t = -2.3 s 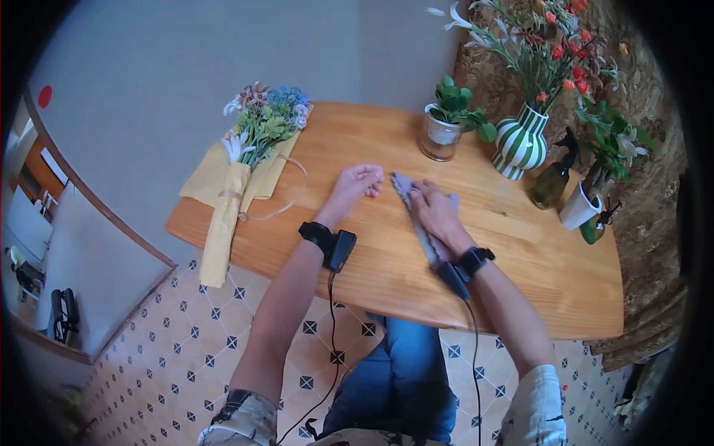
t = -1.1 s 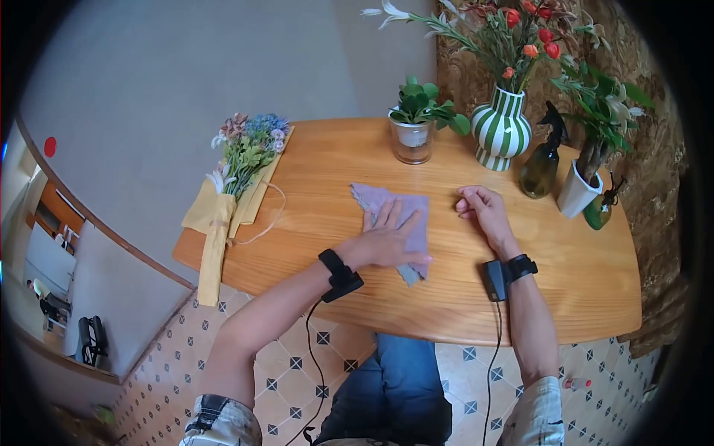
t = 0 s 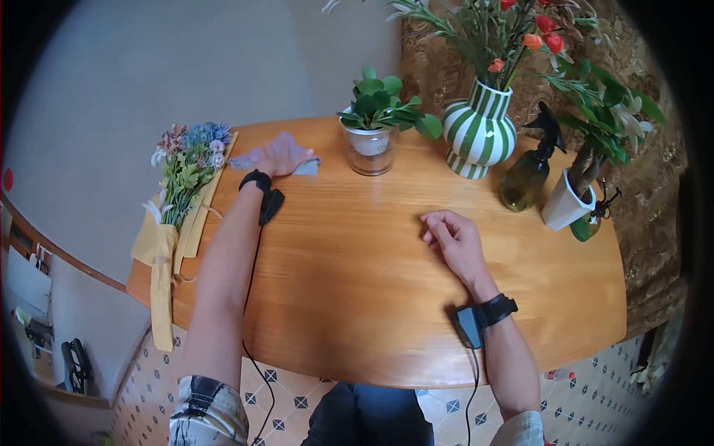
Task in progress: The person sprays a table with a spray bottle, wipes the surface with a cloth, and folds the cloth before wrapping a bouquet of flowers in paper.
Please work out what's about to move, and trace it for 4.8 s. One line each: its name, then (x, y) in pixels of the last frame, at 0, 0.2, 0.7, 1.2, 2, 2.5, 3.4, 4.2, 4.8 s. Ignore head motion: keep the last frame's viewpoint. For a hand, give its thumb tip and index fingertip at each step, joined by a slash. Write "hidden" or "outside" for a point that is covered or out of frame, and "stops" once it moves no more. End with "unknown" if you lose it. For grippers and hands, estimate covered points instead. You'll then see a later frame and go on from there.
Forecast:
purple and gray cloth: (279, 156) (278, 149) (281, 159) (336, 223) (394, 202) (376, 227) (240, 285) (305, 298) (314, 271)
left hand: (313, 155)/(286, 136) (310, 147)/(284, 133) (313, 164)/(299, 154) (366, 249)/(362, 214) (439, 203)/(427, 179) (402, 255)/(405, 221) (257, 299)/(254, 268) (334, 313)/(336, 277) (350, 298)/(357, 270)
right hand: (430, 220)/(423, 223) (430, 220)/(423, 222) (431, 219)/(423, 222) (431, 218)/(423, 221) (472, 194)/(462, 192) (475, 195)/(465, 193) (470, 200)/(461, 198) stops

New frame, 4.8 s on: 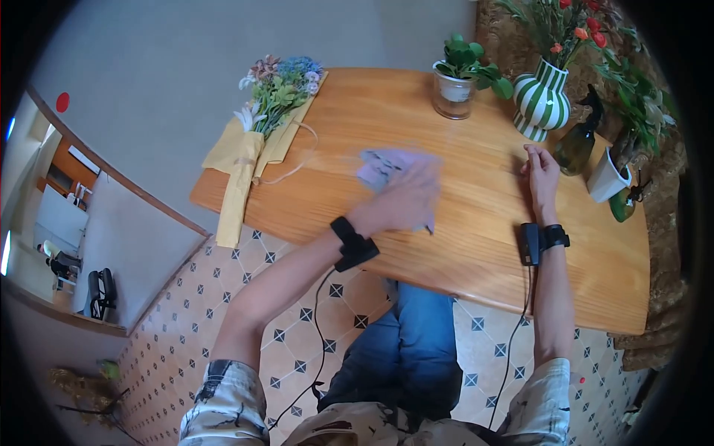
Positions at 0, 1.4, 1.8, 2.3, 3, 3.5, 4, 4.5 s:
purple and gray cloth: (403, 178) (434, 201) (492, 212) (613, 240) (597, 245) (639, 259) (636, 260) (592, 282)
left hand: (432, 206)/(438, 186) (399, 147)/(392, 136) (378, 140)/(387, 137) stops
right hand: (530, 148)/(525, 147) (444, 217)/(440, 187) (528, 225)/(518, 213) (626, 263)/(625, 257) (609, 268)/(606, 257) (644, 280)/(645, 278) (640, 270)/(641, 272) (597, 300)/(601, 296)

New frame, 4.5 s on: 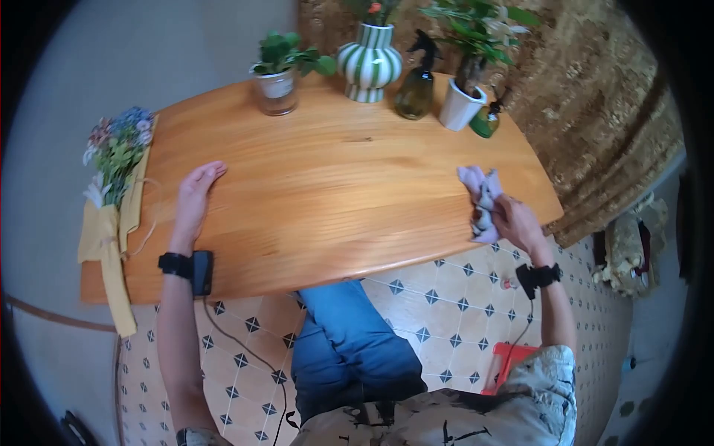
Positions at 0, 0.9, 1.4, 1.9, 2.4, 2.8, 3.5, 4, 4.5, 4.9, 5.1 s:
purple and gray cloth: (482, 201) (361, 177) (263, 179) (275, 184) (258, 186) (172, 237) (175, 231) (229, 145) (239, 154) (277, 183) (287, 168)
left hand: (212, 168)/(222, 164) (212, 169)/(222, 163) (203, 165)/(212, 158) (258, 164)/(245, 147) (284, 205)/(281, 171) (191, 252)/(185, 219) (207, 234)/(204, 212) (258, 134)/(247, 118) (263, 160)/(257, 140) (307, 203)/(307, 172) (318, 185)/(317, 155)
right hand: (496, 213)/(499, 207) (368, 182)/(371, 174) (286, 155)/(282, 145) (319, 134)/(313, 137) (318, 138)/(314, 141) (319, 140)/(314, 143) (317, 140)/(313, 145) (317, 142)/(312, 145) (317, 142)/(311, 146) (330, 125)/(323, 128) (340, 118)/(334, 120)

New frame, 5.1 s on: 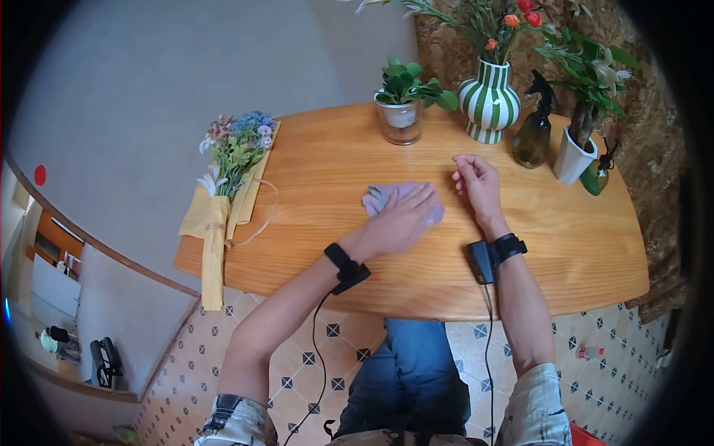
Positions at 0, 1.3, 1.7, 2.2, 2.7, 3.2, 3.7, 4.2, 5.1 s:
purple and gray cloth: (403, 202) (406, 178) (393, 176) (428, 152) (392, 191) (401, 177) (436, 198) (537, 205) (543, 211)
left hand: (429, 224)/(433, 194) (348, 148)/(363, 149) (341, 149)/(355, 149) (346, 148)/(360, 152) (345, 147)/(360, 151) (344, 147)/(359, 152) (349, 150)/(363, 155) (350, 152)/(363, 156) (356, 153)/(355, 166)
right hand: (459, 160)/(453, 160) (423, 197)/(429, 167) (412, 187)/(408, 170) (448, 156)/(450, 151) (411, 204)/(412, 192) (422, 181)/(427, 175) (457, 209)/(460, 197) (552, 216)/(555, 210) (555, 226)/(560, 225)

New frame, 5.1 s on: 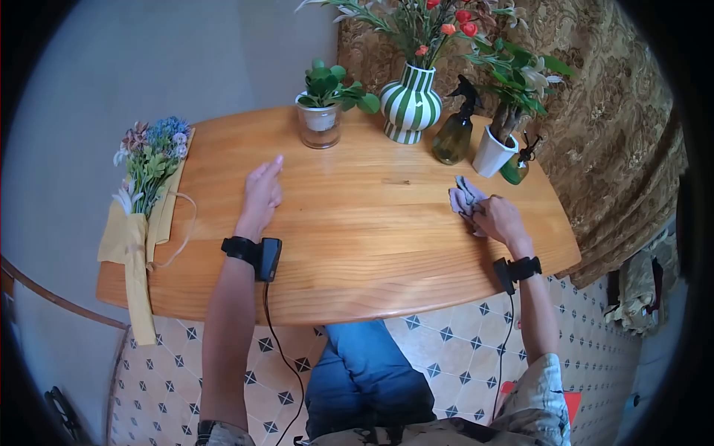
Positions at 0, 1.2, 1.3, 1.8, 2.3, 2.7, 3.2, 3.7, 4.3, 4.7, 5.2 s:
purple and gray cloth: (467, 203) (423, 201) (424, 203) (425, 202) (421, 199) (371, 166) (405, 179) (464, 202) (328, 188) (329, 193) (332, 195)
left hand: (278, 158)/(277, 172) (275, 157)/(286, 165) (274, 157)/(286, 165) (275, 157)/(285, 165) (278, 159)/(288, 167) (278, 160)/(288, 167) (279, 161)/(289, 167) (280, 162)/(289, 169) (280, 159)/(289, 166) (303, 165)/(309, 166) (323, 197)/(321, 176)
right hand: (481, 216)/(485, 214) (434, 215)/(442, 216) (435, 217)/(443, 217) (440, 218)/(446, 217) (435, 215)/(441, 210) (385, 172)/(393, 171) (425, 189)/(425, 183) (482, 212)/(484, 209) (353, 173)/(341, 175) (351, 187)/(347, 173) (360, 184)/(348, 159)

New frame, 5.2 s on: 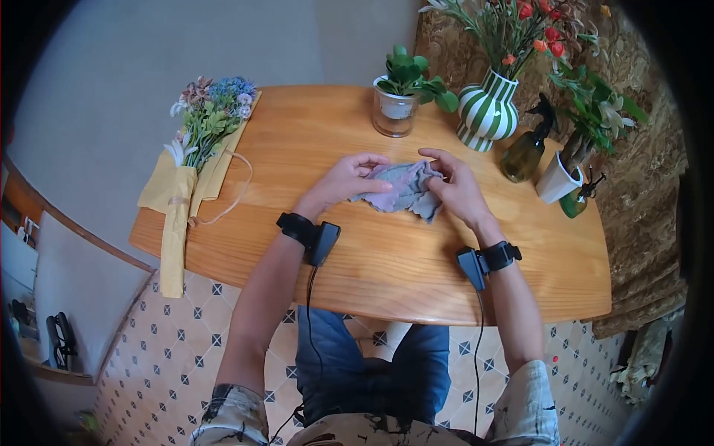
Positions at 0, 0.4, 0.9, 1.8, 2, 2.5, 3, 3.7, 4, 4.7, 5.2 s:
purple and gray cloth: (398, 187) (408, 191) (402, 186) (451, 151) (444, 194) (397, 243) (395, 246) (417, 175) (423, 168) (412, 203) (422, 229)
left hand: (390, 188)/(390, 166) (387, 181)/(391, 161) (373, 153)/(378, 152) (388, 116)/(397, 118) (368, 158)/(369, 166) (339, 214)/(334, 219) (326, 213)/(320, 217) (320, 166)/(319, 168) (310, 144)/(311, 141) (335, 141)/(334, 143) (352, 195)/(349, 189)
right hand: (429, 183)/(421, 155) (450, 171)/(438, 149) (449, 185)/(445, 175) (529, 136)/(520, 115) (510, 162)/(503, 142) (453, 278)/(439, 265) (423, 203)/(432, 190) (487, 136)/(487, 118) (523, 134)/(523, 103) (498, 156)/(494, 146) (492, 212)/(492, 205)

